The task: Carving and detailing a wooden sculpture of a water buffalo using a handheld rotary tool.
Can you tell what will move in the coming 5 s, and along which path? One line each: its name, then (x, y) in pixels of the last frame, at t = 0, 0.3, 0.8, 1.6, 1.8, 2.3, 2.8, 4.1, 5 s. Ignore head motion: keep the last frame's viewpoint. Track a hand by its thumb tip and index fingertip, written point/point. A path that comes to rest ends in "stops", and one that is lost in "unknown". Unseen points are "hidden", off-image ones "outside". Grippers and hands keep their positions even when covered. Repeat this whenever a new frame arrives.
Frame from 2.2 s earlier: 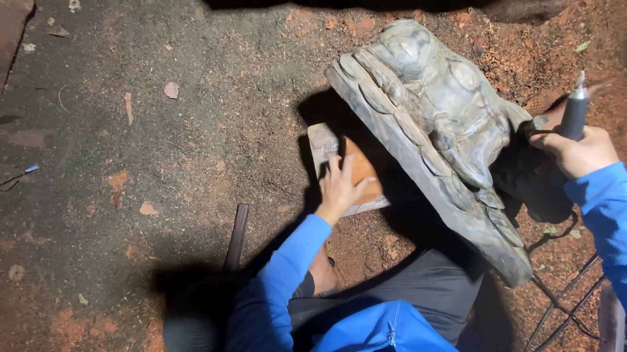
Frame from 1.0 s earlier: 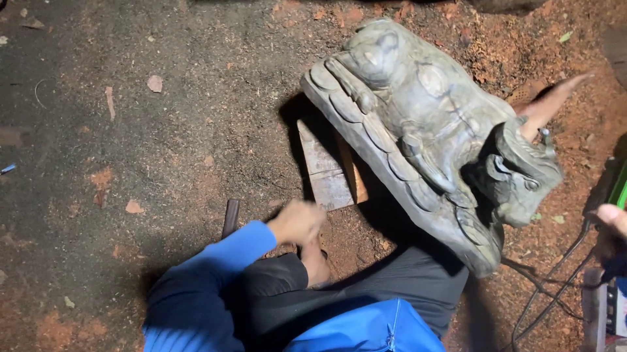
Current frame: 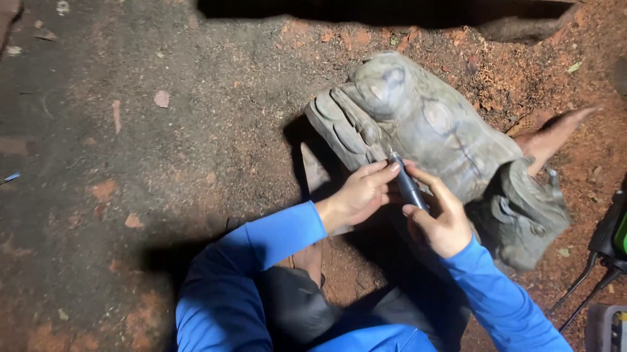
dark handheld rotary tool: (409, 191) (399, 190) (402, 180) (395, 187) (397, 188) (393, 190) (409, 180) (413, 173) (417, 175)
left hand: (416, 156)/(411, 156) (390, 157)/(398, 159) (388, 153)/(397, 155) (391, 156)/(403, 158) (393, 158)/(404, 160) (385, 160)/(400, 164) (391, 161)/(404, 166) (390, 159)/(410, 166) (400, 164)/(412, 172)
right hand: (412, 214)/(411, 170) (400, 208)/(393, 170) (402, 195)/(400, 159) (397, 209)/(396, 169) (397, 206)/(398, 170) (394, 211)/(392, 171) (410, 195)/(394, 163) (424, 191)/(398, 159) (425, 191)/(406, 160)

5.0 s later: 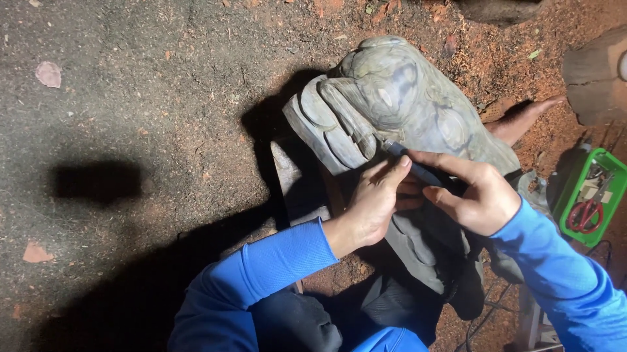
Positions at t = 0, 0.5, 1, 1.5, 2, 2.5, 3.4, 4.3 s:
dark handheld rotary tool: (426, 175) (427, 176) (407, 190) (401, 187) (400, 187) (407, 192) (405, 183) (421, 179)
left hand: (406, 161)/(417, 168) (410, 163)/(407, 181) (398, 164)/(400, 180) (396, 163)/(397, 184) (395, 164)/(397, 184) (398, 169)/(392, 197) (398, 156)/(396, 180) (413, 158)/(410, 183)
right hand: (434, 196)/(415, 157) (438, 201)/(418, 161) (406, 213)/(404, 167) (397, 206)/(401, 162) (396, 206)/(401, 164) (403, 214)/(404, 171) (393, 203)/(400, 163) (417, 195)/(417, 155)

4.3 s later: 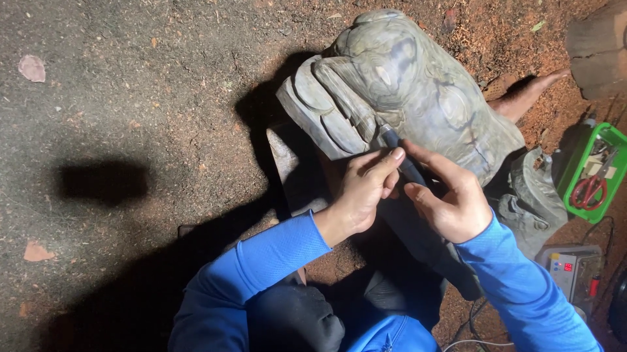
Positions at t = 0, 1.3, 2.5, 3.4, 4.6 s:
dark handheld rotary tool: (409, 169) (497, 144) (361, 126) (362, 124) (374, 120)
left hand: (401, 148)/(399, 173) (507, 88)/(531, 105) (330, 90)/(363, 82) (331, 94)/(363, 86) (339, 90)/(361, 91)

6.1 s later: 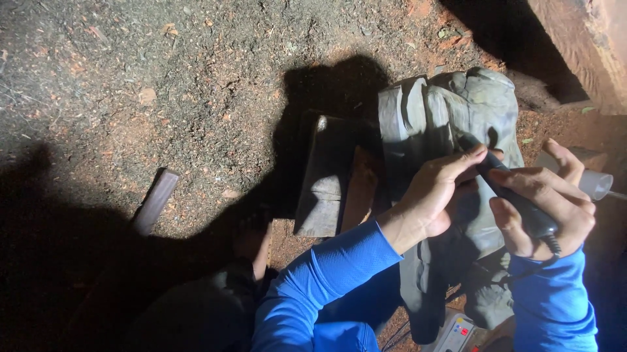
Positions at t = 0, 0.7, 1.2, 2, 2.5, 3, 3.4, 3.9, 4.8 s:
dark handheld rotary tool: (505, 186) (500, 191) (506, 193) (511, 203) (512, 198) (513, 196) (515, 196) (506, 179) (510, 182)
left hand: (478, 152)/(496, 158) (474, 157)/(488, 161) (478, 162)/(490, 167) (484, 171)/(499, 179) (482, 169)/(498, 172) (480, 169)/(493, 172) (479, 172)/(490, 176) (471, 163)/(483, 168) (470, 165)/(485, 169)
right hand: (497, 205)/(496, 181) (491, 207)/(491, 184) (502, 213)/(500, 188) (505, 224)/(503, 198) (510, 215)/(510, 192) (512, 211)/(509, 189) (520, 209)/(513, 188) (514, 197)/(502, 173) (515, 199)/(502, 172)

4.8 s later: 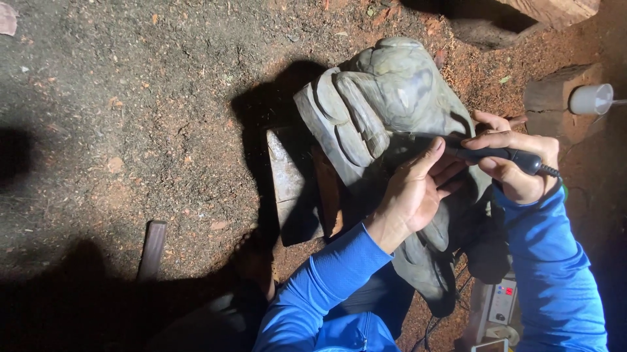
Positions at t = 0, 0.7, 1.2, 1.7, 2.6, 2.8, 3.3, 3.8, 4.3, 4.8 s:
dark handheld rotary tool: (482, 154) (471, 162) (457, 192) (445, 186) (415, 146) (419, 150) (424, 159) (428, 163) stops
left hand: (437, 143)/(455, 144) (431, 147)/(452, 142) (439, 171)/(465, 157) (428, 169)/(447, 158) (394, 134)/(418, 132) (396, 136)/(421, 136) (398, 140)/(431, 137) (402, 146)/(428, 144) (406, 150)/(429, 151) (407, 151)/(431, 148)
right hand: (491, 170)/(473, 144) (473, 181)/(459, 159) (444, 227)/(453, 195) (452, 212)/(448, 168) (424, 168)/(405, 134) (425, 174)/(404, 140) (434, 181)/(414, 140) (438, 189)/(424, 147) (439, 195)/(425, 151) (439, 196)/(428, 154)

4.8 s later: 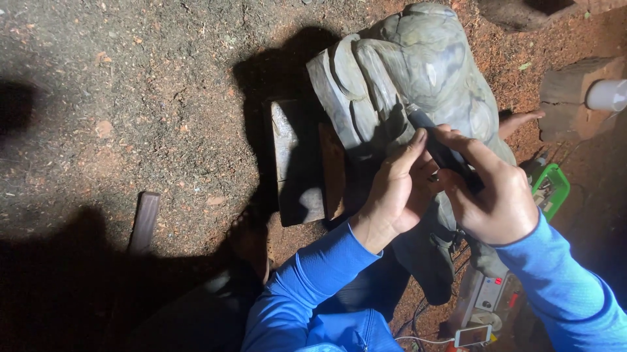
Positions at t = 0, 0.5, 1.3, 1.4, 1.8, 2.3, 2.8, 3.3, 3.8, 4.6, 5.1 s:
left hand: (421, 134)/(447, 131) (425, 135)/(449, 131) (422, 133)/(447, 131) (421, 133)/(446, 131) (418, 135)/(444, 131) (421, 142)/(451, 141) (423, 142)/(448, 143) (421, 143)/(444, 146) (421, 142)/(442, 149) stops

